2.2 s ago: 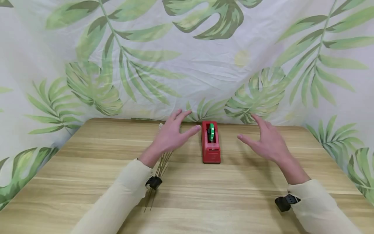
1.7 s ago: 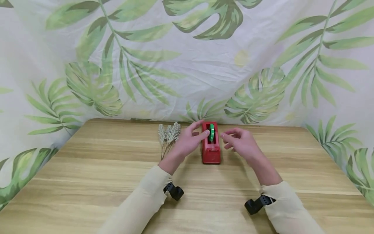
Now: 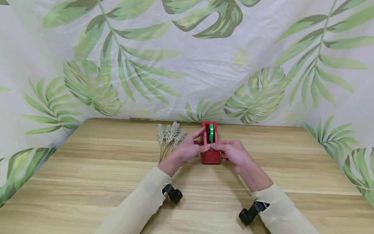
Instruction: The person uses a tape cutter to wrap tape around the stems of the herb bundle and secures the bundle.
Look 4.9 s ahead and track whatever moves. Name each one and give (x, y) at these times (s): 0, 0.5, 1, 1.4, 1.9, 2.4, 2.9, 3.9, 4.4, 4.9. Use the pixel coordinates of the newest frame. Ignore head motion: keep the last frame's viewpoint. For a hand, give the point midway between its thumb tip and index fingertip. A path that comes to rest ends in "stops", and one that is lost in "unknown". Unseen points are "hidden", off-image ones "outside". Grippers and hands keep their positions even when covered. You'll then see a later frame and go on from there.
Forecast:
right hand: (203, 145) (204, 144) (205, 145) (205, 145) (205, 146) (205, 146) (205, 146) (205, 148) (206, 150) (207, 153)

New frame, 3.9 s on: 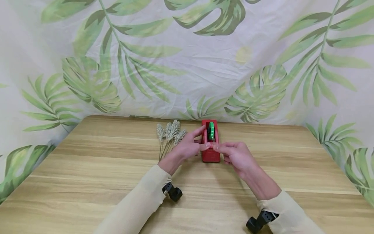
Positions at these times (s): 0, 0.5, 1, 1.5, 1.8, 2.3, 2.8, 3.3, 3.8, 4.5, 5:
strip of clear tape: (213, 143) (214, 144) (213, 145) (214, 147) (214, 148) (215, 150) (214, 151) (214, 152) stops
right hand: (206, 147) (206, 149) (207, 152) (208, 155) (208, 156) (209, 158) (209, 161) (209, 163) (209, 165) stops

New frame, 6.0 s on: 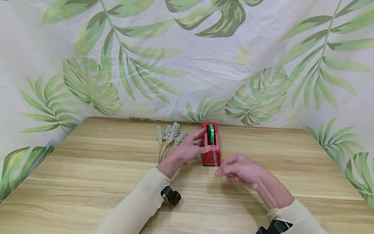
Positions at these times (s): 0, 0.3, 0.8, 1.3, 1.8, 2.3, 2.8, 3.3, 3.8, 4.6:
dried herb bundle: (164, 149) (164, 149) (164, 149) (164, 149) (164, 149) (166, 150) (165, 148) (159, 144) (155, 141) (175, 149)
strip of clear tape: (215, 159) (215, 159) (215, 158) (216, 158) (216, 159) (216, 158) (216, 157) (217, 157) (220, 153) (225, 146)
left hand: (201, 136) (201, 136) (194, 129) (158, 140) (155, 156) (159, 158) (156, 160) (149, 155) (141, 150) (151, 154)
right hand: (210, 173) (209, 173) (210, 172) (211, 172) (212, 173) (212, 173) (212, 172) (213, 171) (215, 158) (221, 144)

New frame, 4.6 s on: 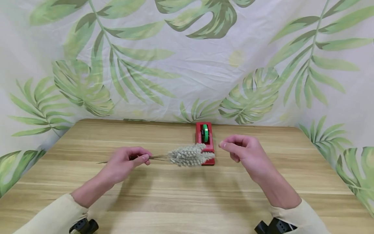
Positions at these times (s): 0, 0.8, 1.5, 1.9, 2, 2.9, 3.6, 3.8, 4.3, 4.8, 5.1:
dried herb bundle: (162, 157) (211, 168) (219, 156) (216, 154) (215, 153) (221, 147) (222, 149) (222, 148) (223, 148) (225, 153) (225, 154)
strip of clear tape: (217, 147) (215, 149) (214, 151) (212, 152) (212, 152) (209, 152) (209, 152) (209, 152) (208, 150) (210, 153) (210, 153)
left hand: (145, 157) (193, 162) (204, 154) (204, 155) (203, 154) (200, 152) (200, 153) (199, 152) (199, 152) (199, 156) (200, 157)
right hand: (214, 145) (213, 148) (209, 151) (206, 152) (206, 153) (203, 159) stops

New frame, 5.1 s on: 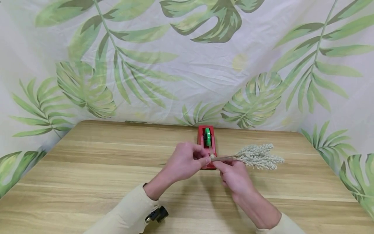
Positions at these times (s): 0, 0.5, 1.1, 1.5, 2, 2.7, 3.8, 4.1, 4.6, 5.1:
dried herb bundle: (228, 158) (228, 158) (222, 163) (219, 163) (219, 164) (220, 163) (223, 168) (220, 168) stops
left hand: (202, 161) (202, 160) (202, 163) (203, 165) (203, 167) (201, 165) (200, 168) stops
right hand: (204, 160) (202, 167) (212, 158) (212, 159) (216, 168) (215, 165) (212, 169) (209, 166) (210, 167) (210, 169)

